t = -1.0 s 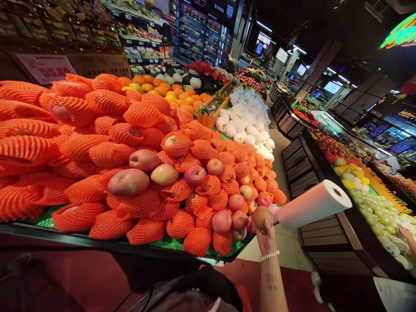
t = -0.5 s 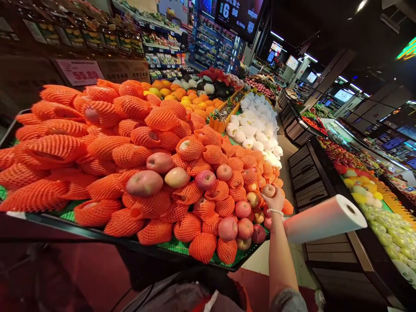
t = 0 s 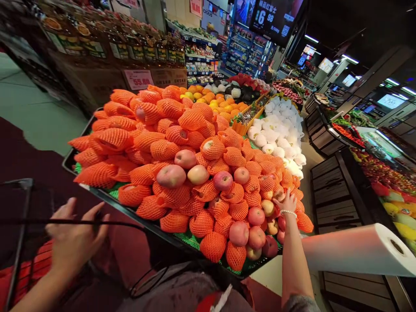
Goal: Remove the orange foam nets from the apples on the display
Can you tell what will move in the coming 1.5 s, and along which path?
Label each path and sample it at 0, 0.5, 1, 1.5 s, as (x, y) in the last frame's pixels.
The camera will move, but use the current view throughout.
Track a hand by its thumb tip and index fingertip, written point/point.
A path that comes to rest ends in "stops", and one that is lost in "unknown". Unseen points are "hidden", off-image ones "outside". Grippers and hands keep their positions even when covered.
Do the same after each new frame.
right hand: (275, 193)/(286, 190) (235, 235)/(246, 220) (233, 239)/(247, 226) (249, 242)/(263, 228)

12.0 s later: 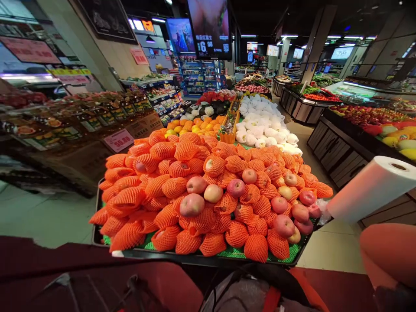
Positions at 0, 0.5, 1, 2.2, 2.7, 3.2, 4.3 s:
large red apple: (256, 248) (256, 248) (256, 248) (262, 241) (269, 237) (272, 236) (276, 235)
orange foam net: (256, 248) (256, 248) (256, 248) (262, 241) (261, 235) hidden hidden

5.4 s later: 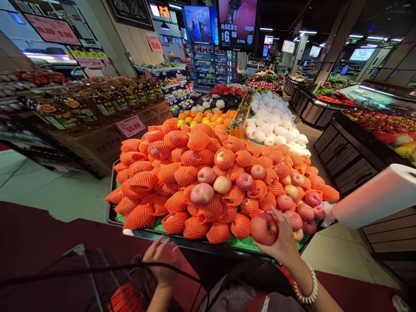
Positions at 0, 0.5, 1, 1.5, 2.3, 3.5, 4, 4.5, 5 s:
large red apple: (264, 229) (258, 237) (260, 242) (259, 243) hidden (258, 243) stops
red apple: (281, 238) (281, 238) (281, 238) (277, 239) (279, 224) (297, 231) (288, 242) (278, 239) (278, 239)
orange foam net: (284, 239) (284, 239) (284, 239) (279, 239) (287, 224) hidden hidden hidden hidden
left hand: (174, 243)/(168, 242) (255, 244)/(258, 226) (261, 255)/(267, 236) (258, 244)/(265, 237) (277, 235)/(273, 212) unknown
right hand: (256, 238)/(270, 208) (261, 245)/(259, 223) (274, 249)/(279, 234) (275, 244)/(281, 230) (292, 240)/(289, 245) (290, 237)/(301, 218) (282, 250)/(290, 236) (282, 236)/(289, 232) (288, 237)/(290, 217)

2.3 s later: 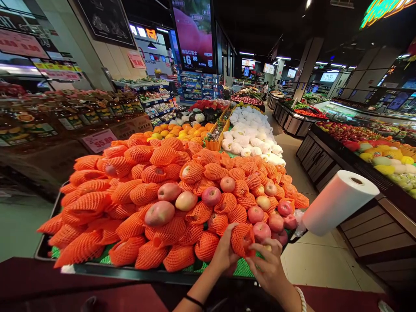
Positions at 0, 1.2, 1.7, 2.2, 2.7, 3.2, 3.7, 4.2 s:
pink apple: (261, 231) (261, 231) (261, 231) (261, 231) (258, 240) (259, 242) (256, 239) (246, 229)
red apple: (242, 239) (253, 246) (253, 258) (248, 255) stops
right hand: (250, 255)/(247, 262) (246, 253)/(258, 230) (245, 269)/(256, 251) (250, 252)/(257, 246) (256, 252)/(259, 229) (255, 256)/(262, 235) (252, 250)/(258, 226) (246, 226)/(240, 223)

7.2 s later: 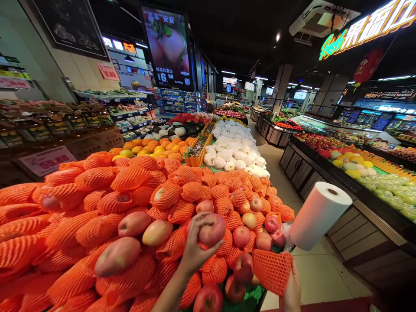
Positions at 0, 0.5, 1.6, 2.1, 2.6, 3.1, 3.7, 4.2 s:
pink apple: (243, 269) (243, 269) (243, 269) (243, 269) (243, 269) (243, 267) (259, 254) (258, 254)
pink apple: (263, 242) (263, 242) (263, 242) (263, 239) (262, 232) stops
large red apple: (208, 300) (208, 300) (208, 300) (208, 300) (208, 300) (208, 300) (216, 299) (216, 302)
pink apple: (211, 230) (221, 218) (218, 221) stops
orange foam net: (272, 270) (302, 281) hidden hidden hidden hidden hidden hidden
left hand: (220, 237)/(211, 223) (227, 221)/(225, 210) unknown
right hand: (283, 259)/(281, 256) (312, 273)/(309, 269) (273, 237)/(276, 226) (260, 245)/(261, 230) (260, 241)/(261, 229) (245, 279)/(246, 251) (256, 261)/(263, 243) (258, 261)/(262, 244)

